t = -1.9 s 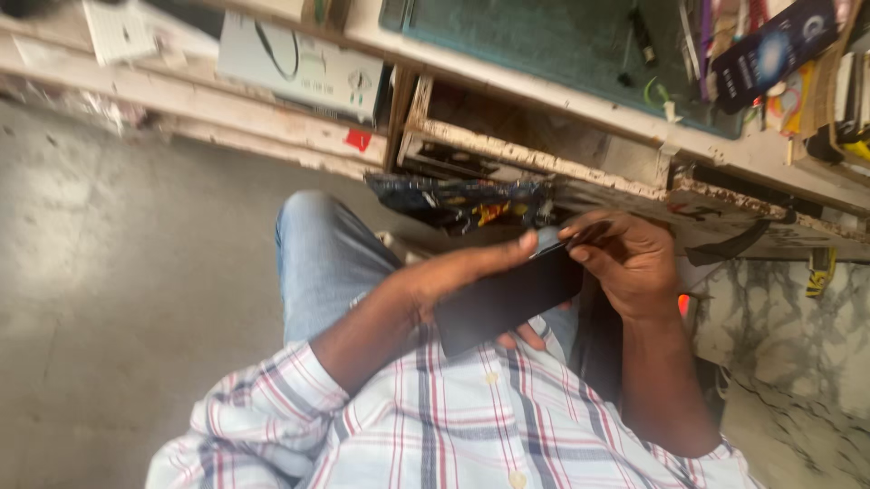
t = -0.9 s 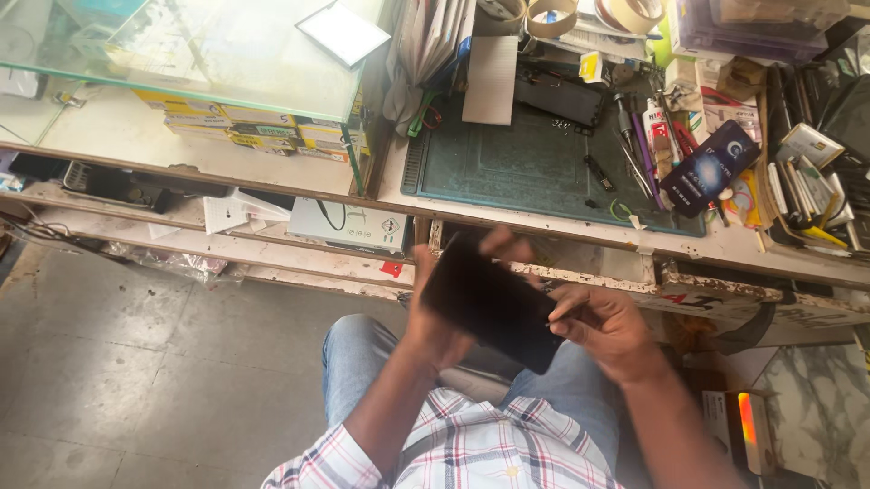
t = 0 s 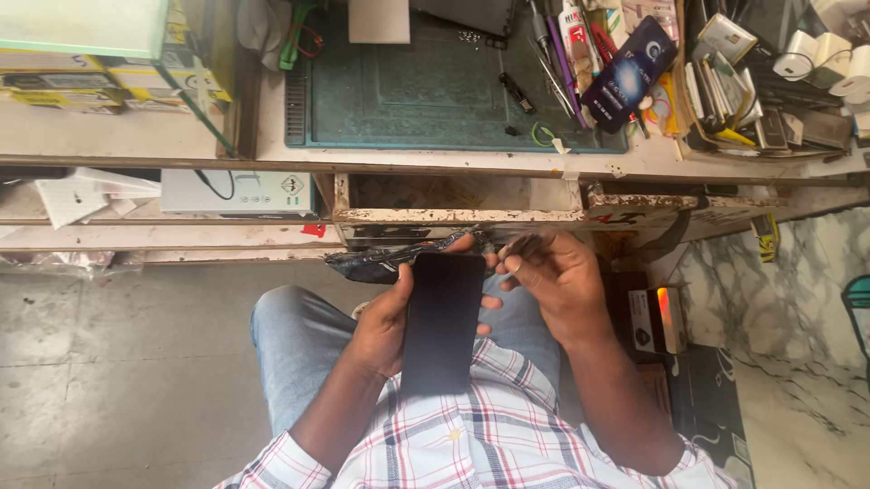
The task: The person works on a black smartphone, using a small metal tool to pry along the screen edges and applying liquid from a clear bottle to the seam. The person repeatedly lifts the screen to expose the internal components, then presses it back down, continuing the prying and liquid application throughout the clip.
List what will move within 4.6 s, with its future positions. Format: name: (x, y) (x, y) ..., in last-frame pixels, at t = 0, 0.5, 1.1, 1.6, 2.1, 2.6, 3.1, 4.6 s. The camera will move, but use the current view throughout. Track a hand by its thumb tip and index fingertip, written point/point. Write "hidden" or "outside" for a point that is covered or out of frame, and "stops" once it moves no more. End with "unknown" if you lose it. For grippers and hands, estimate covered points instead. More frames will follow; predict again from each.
black smartphone: (443, 323) (451, 331) (456, 356) (456, 355) (452, 358) (448, 358) (447, 354) (466, 375)
small thin metal pry tool: (519, 247) (514, 256) (496, 282) (477, 284) (466, 286) (469, 270) (474, 269) (489, 307)
left hand: (400, 260)/(467, 240) (408, 266)/(475, 242) (423, 295)/(482, 262) (428, 296)/(488, 302) (424, 300)/(482, 308) (422, 298)/(476, 301) (422, 293)/(478, 299) (447, 317)/(492, 291)
right hand: (511, 261)/(512, 252) (508, 276)/(511, 260) (491, 291)/(494, 281) (480, 295)/(484, 282) (472, 297)/(475, 280) (477, 292)/(474, 273) (473, 286)/(476, 272) (490, 314)/(491, 304)

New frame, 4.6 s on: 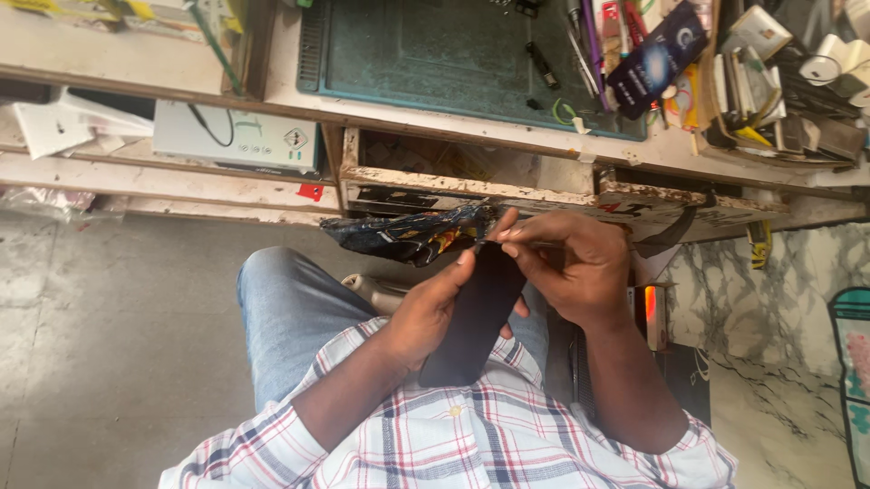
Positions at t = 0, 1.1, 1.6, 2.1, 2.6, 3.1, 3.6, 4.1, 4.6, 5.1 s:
black smartphone: (474, 315) (473, 310) (474, 306) (470, 299) (468, 301) (466, 304) (465, 305) (463, 308) (457, 309) (457, 312)
small thin metal pry tool: (511, 242) (526, 236) (564, 223) (590, 223) (551, 225) (516, 226) (519, 233) (520, 238) (490, 239) (486, 238)
left hand: (463, 249)/(511, 233) (453, 236)/(510, 218) (449, 233)/(503, 213) (444, 225)/(499, 206) (446, 228)/(499, 214) (445, 234)/(505, 258) (446, 236)/(508, 267) (447, 238)/(510, 271) (445, 238)/(504, 258) (444, 240)/(503, 247)
right hand: (510, 251)/(515, 237) (517, 250)/(525, 231) (548, 237)/(558, 225) (634, 236)/(580, 204) (549, 230)/(543, 216) (506, 235)/(502, 217) (512, 242)/(503, 226) (509, 247)/(502, 228) (498, 247)/(493, 230) (496, 246)/(487, 228)

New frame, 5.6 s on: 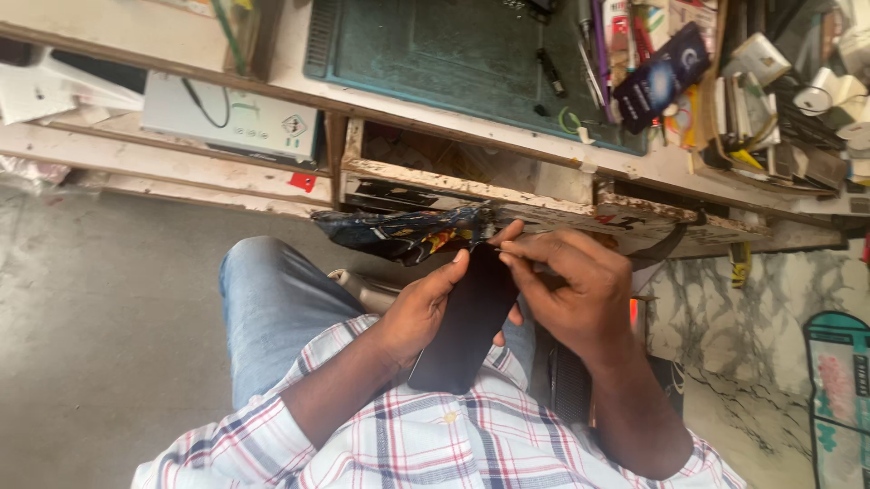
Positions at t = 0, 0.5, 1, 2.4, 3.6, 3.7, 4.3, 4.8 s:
left hand: (458, 247)/(514, 249) (455, 251)/(511, 253) (458, 254)/(513, 275) (456, 264)/(507, 294) (459, 252)/(510, 280) (460, 252)/(511, 282) (468, 262)/(517, 283) (472, 264)/(523, 267)

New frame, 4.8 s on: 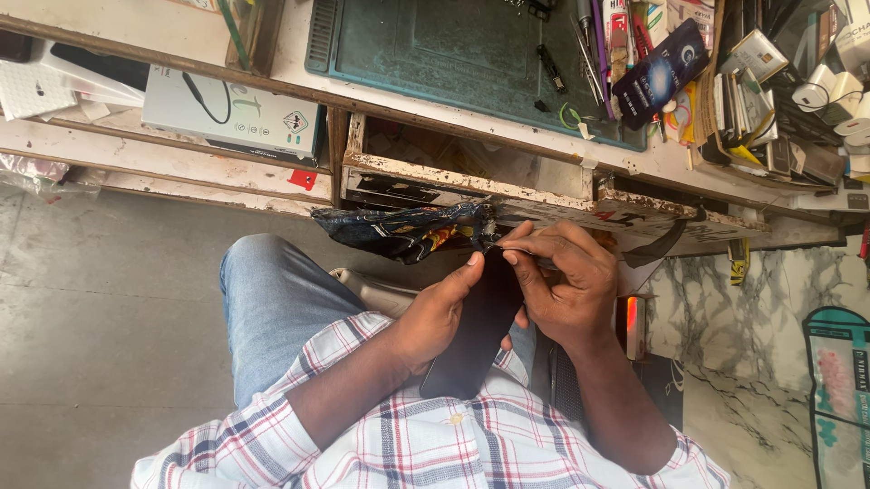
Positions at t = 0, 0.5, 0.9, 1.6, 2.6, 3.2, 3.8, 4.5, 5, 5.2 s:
black smartphone: (477, 323) (478, 324) (477, 325) (480, 326) (493, 331) (484, 335) stops
small thin metal pry tool: (502, 247) (500, 245) (495, 245) (510, 245) (576, 253) (526, 261) (518, 259) (521, 258) (510, 258) (508, 256)
left hand: (474, 254)/(524, 257) (474, 250)/(527, 273) (473, 252)/(521, 285) (479, 255)/(518, 296) (486, 259)/(528, 229) (474, 263)/(531, 291) (476, 262)/(529, 286) (479, 262)/(529, 291) stops
right hand: (507, 252)/(511, 240) (506, 249)/(510, 237) (499, 249)/(501, 237) (515, 252)/(511, 234) (561, 257)/(559, 242) (534, 268)/(531, 255) (528, 266)/(528, 251) (529, 266)/(527, 251) (519, 264)/(517, 250) (515, 259)/(514, 245)

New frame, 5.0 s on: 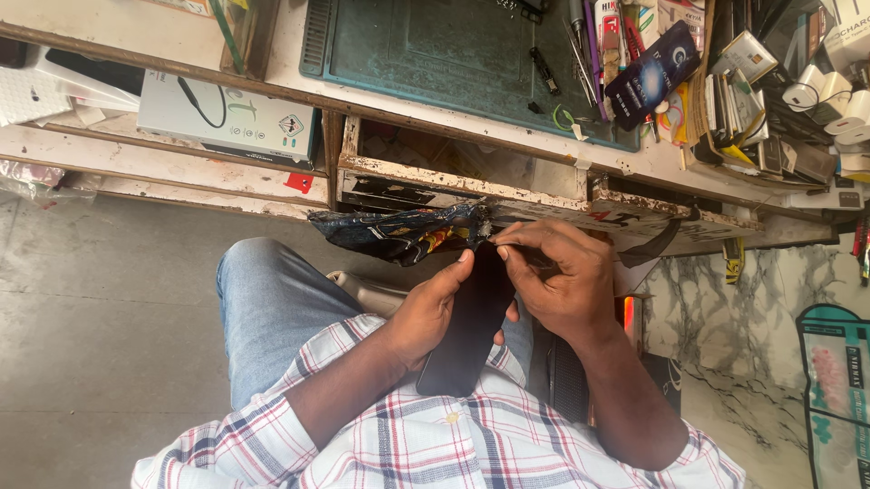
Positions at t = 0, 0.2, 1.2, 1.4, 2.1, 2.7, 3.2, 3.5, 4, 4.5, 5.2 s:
black smartphone: (469, 321) (469, 319) (471, 324) (472, 323) (472, 325) (476, 333) (456, 310) (454, 303) stops
small thin metal pry tool: (496, 244) (494, 243) (498, 246) (497, 245) (491, 245) (495, 258) (555, 225) (558, 218) (554, 219) (558, 228) (521, 223)
left hand: (464, 251)/(512, 282) (464, 248)/(511, 282) (473, 253)/(519, 280) (472, 252)/(518, 281) (472, 254)/(511, 293) (482, 264)/(516, 302) (435, 234)/(487, 208) (429, 227)/(482, 204) (436, 225)/(487, 204) (437, 223)/(487, 203) (436, 224)/(484, 210)
right hand: (505, 251)/(502, 237) (501, 246)/(500, 232) (505, 249)/(504, 238) (503, 248)/(504, 236) (494, 246)/(495, 238) (497, 252)/(492, 247) (555, 227)/(553, 215) (555, 225)/(548, 213) (551, 228)/(543, 224) (547, 237)/(544, 220) (520, 236)/(525, 211)

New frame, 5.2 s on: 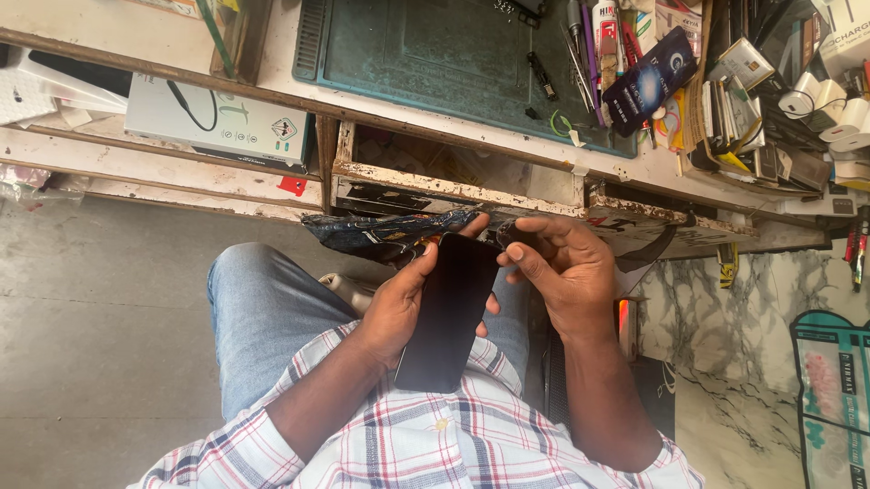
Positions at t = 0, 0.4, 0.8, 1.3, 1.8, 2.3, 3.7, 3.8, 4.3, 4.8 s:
black smartphone: (447, 314) (449, 319) (449, 320) (450, 325) (448, 323) (449, 319) (457, 326) stops
small thin metal pry tool: (518, 236) (502, 244) (496, 243) (478, 252) (475, 250) (485, 246) (480, 247) (479, 247) (477, 248) (488, 244)
left hand: (430, 238)/(481, 222) (434, 246)/(483, 224) (436, 247)/(482, 228) (440, 257)/(494, 281) (438, 250)/(491, 247) (440, 250)/(492, 263) (455, 258)/(502, 285) (455, 258)/(502, 285) (456, 256)/(503, 283) (464, 253)/(502, 286)
right hand: (518, 251)/(522, 224) (496, 253)/(500, 235) (490, 251)/(494, 233) (490, 256)/(489, 244) (483, 255)/(482, 246) (484, 252)/(485, 233) (487, 253)/(491, 243) (486, 251)/(490, 241) (481, 250)/(487, 239) (491, 251)/(492, 237)

